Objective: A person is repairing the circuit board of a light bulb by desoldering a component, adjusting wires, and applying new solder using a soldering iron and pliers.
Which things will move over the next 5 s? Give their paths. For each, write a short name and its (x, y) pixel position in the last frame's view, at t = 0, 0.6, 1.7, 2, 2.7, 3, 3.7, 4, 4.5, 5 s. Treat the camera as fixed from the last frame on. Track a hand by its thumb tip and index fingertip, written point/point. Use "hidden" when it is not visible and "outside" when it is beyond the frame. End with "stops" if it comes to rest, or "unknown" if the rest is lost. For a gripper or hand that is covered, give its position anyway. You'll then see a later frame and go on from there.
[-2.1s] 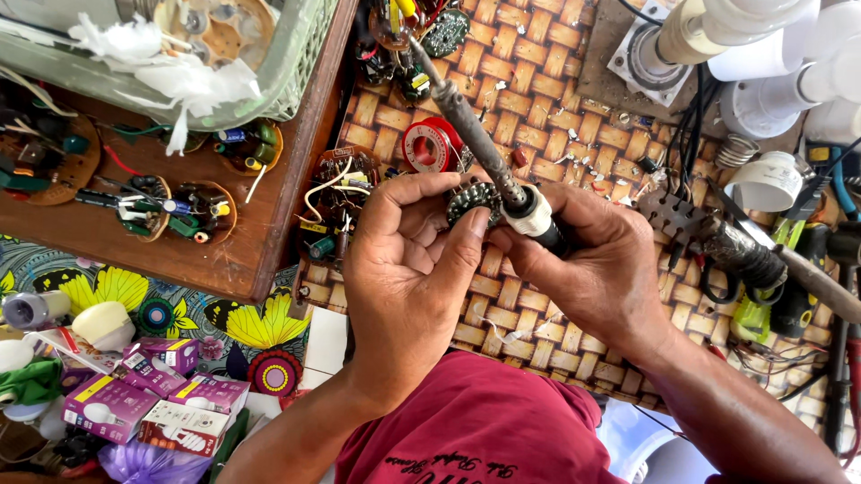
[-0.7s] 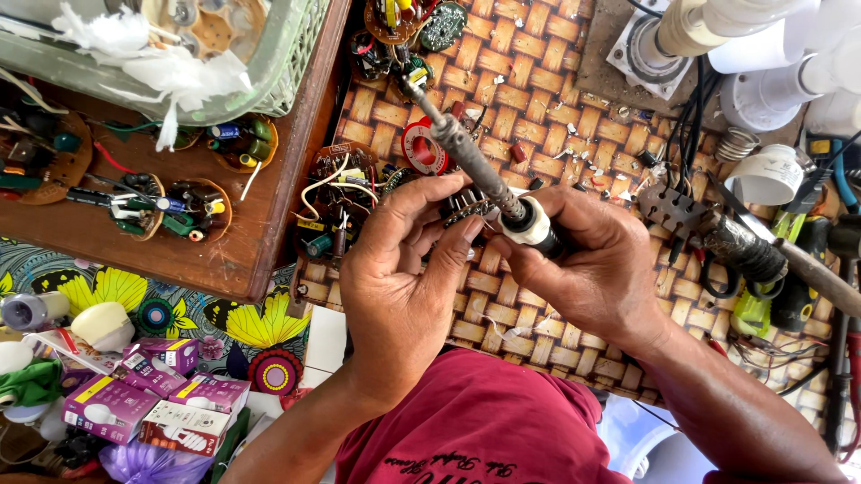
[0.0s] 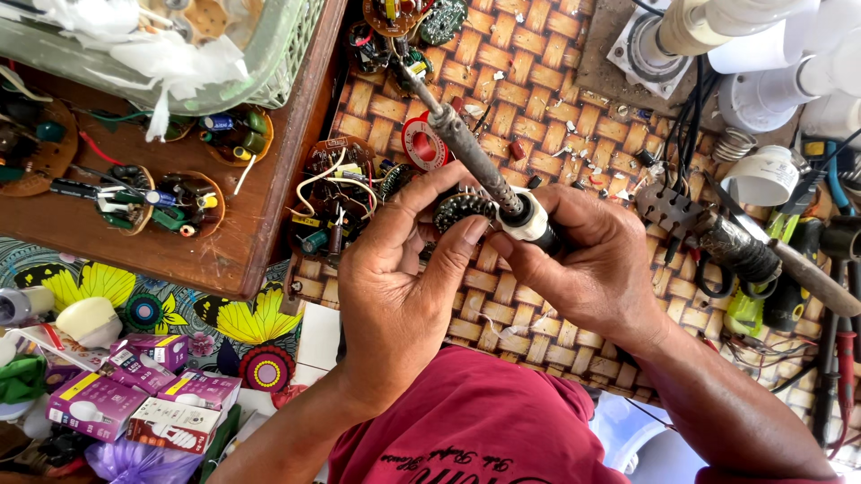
small round green circuit board: (464, 210) (462, 211) (443, 207) (442, 207) (447, 210) (449, 209) (451, 208) (449, 208) (456, 208) (460, 209)
soldering iron with white and black handle: (522, 214) (521, 214) (634, 263) (634, 264) (635, 265) (635, 263) stops
right hand: (495, 239)/(517, 242) (494, 243)/(511, 236) (620, 275)/(651, 254) (622, 277)/(645, 254) (620, 277)/(646, 254) (621, 276)/(649, 254) (621, 272)/(655, 252) (620, 275)/(656, 252) (629, 276)/(665, 254) (626, 274)/(657, 253)

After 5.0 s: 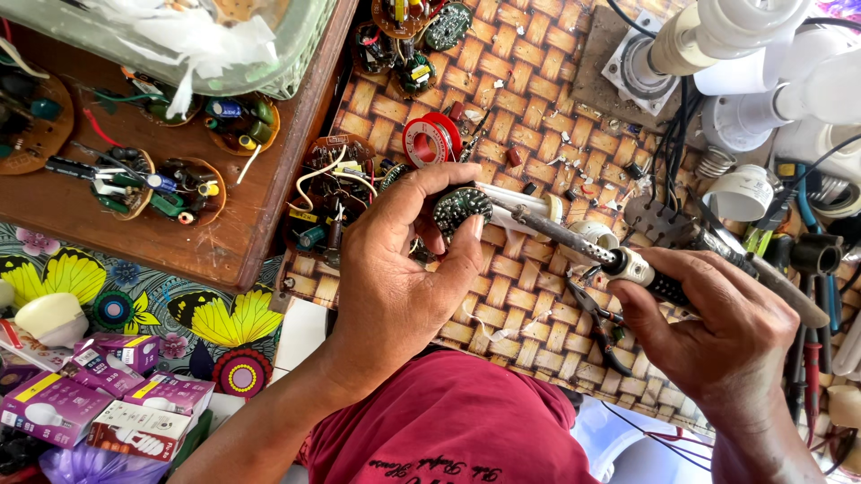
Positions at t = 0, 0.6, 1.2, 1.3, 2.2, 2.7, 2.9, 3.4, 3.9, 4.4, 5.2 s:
small round green circuit board: (461, 208) (461, 209) (462, 210) (462, 209) (466, 210) (466, 212) (466, 213) (466, 217) (461, 221) (433, 216) (378, 234)
soldering iron with white and black handle: (630, 266) (627, 267) (627, 268) (627, 267) (627, 264) (625, 265) (624, 266) (623, 269) (638, 213) (563, 77) (539, 85)
left hand: (473, 224)/(472, 174) (473, 224)/(472, 174) (472, 223)/(476, 171) (472, 223)/(476, 171) (476, 224)/(484, 174) (473, 226)/(484, 177) (474, 227)/(483, 179) (475, 231)/(482, 180) (468, 234)/(470, 190) (432, 238)/(420, 211) (378, 258)/(356, 246)
right hand: (616, 279)/(645, 260) (608, 282)/(643, 259) (611, 282)/(642, 264) (610, 284)/(643, 261) (617, 279)/(646, 259) (612, 282)/(642, 258) (610, 286)/(641, 262) (614, 288)/(641, 265) (637, 238)/(650, 220) (584, 109)/(594, 72) (525, 241)/(531, 184)

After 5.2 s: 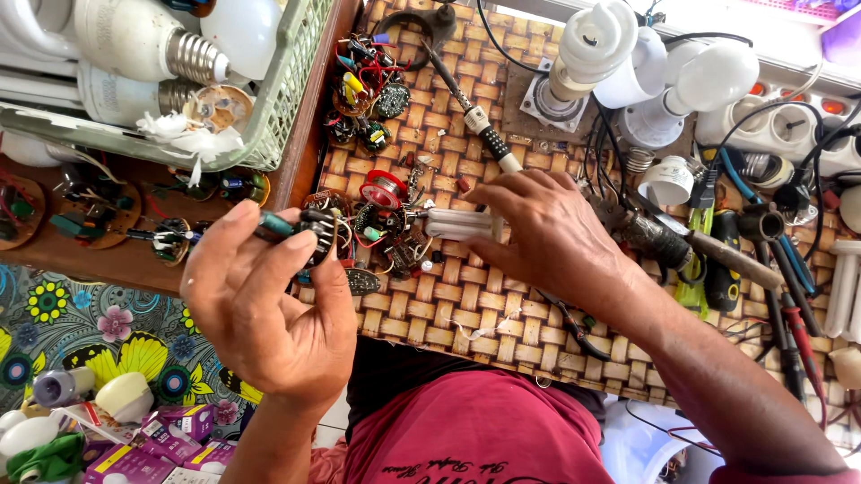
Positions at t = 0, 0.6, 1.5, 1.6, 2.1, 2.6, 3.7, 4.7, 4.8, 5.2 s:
small round green circuit board: (312, 234) (337, 230) (361, 236) (355, 235) (412, 251) (479, 262) (820, 301) (720, 314) (684, 315) (579, 315)
white fluorescent bulb tube with cream collar: (460, 225) (460, 225) (460, 225) (460, 225) (460, 225) (474, 228) outside (820, 259) stops
left hand: (316, 250)/(297, 241) (334, 241)/(330, 226) (385, 241)/(352, 214) (381, 238)/(344, 213) (431, 268)/(400, 230) (495, 274)/(472, 240) (824, 318)/(846, 284) (749, 343)/(721, 289) (715, 342)/(685, 294) (625, 334)/(581, 284)
right hand: (471, 246)/(466, 201) (399, 248)/(391, 241) (411, 238)/(411, 230) (415, 256)/(410, 243) (507, 263)/(522, 209) (493, 258)/(509, 204) (845, 305)/outside (767, 323)/(749, 316) (715, 320)/(686, 317) (603, 315)/(593, 313)

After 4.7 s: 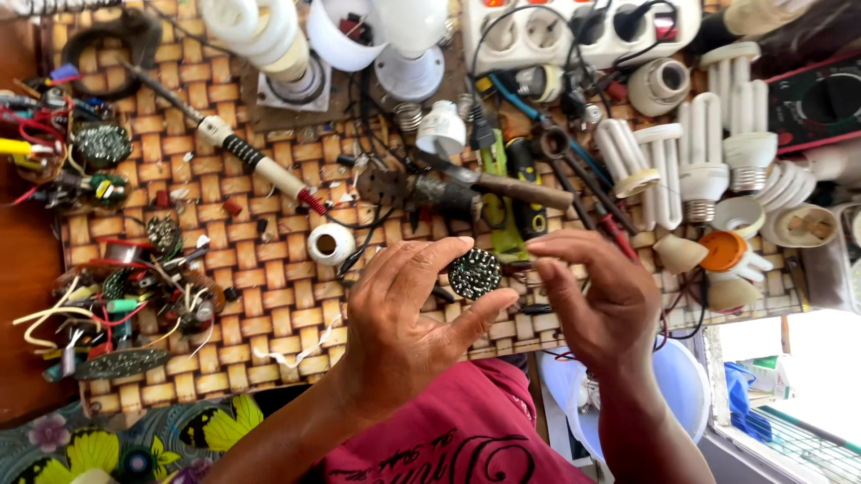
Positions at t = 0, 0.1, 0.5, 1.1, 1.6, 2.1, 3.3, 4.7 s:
small round green circuit board: (474, 273) (437, 285) (354, 306) (297, 306) (294, 304) (312, 308) (312, 312) (281, 351)
left hand: (511, 295)/(466, 246) (478, 304)/(430, 261) (390, 320)/(322, 281) (322, 324)/(282, 283) (296, 335)/(285, 281) (309, 343)/(286, 296) (314, 338)/(287, 304) (262, 372)/(279, 332)
right hand: (543, 261)/(534, 254) (491, 272)/(475, 272) (392, 294)/(388, 292) (332, 310)/(334, 300) (354, 308)/(363, 286) (343, 326)/(357, 299) (343, 321)/(343, 315) (297, 353)/(304, 335)

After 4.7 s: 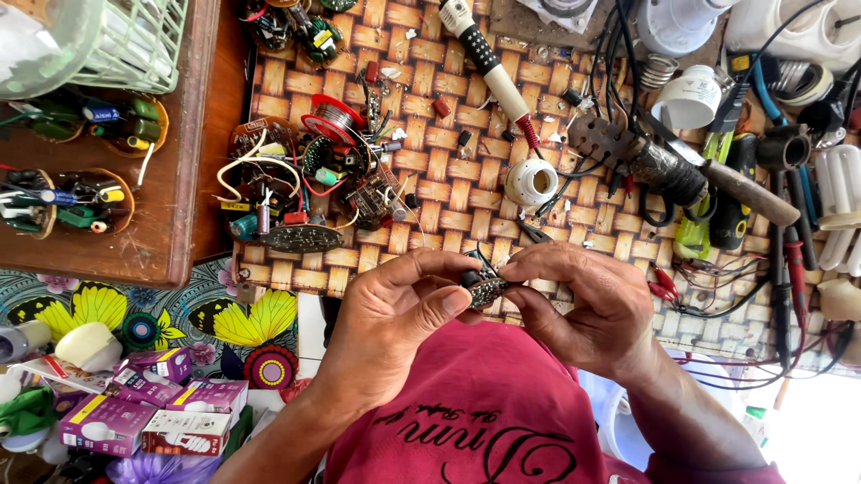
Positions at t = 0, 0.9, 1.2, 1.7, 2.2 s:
small round green circuit board: (484, 285) (477, 274) (470, 263) (498, 240) (501, 230)
black-handled pliers: (535, 235) (535, 235) (535, 235) (576, 249) (627, 233)
left hand: (466, 301)/(472, 266) (463, 296)/(470, 261) (472, 292)/(470, 255) (501, 267)/(495, 235) (509, 253)/(508, 227)
right hand: (513, 291)/(514, 274) (503, 277)/(503, 260) (513, 264)/(514, 254) (553, 255)/(568, 233) (600, 229)/(614, 214)

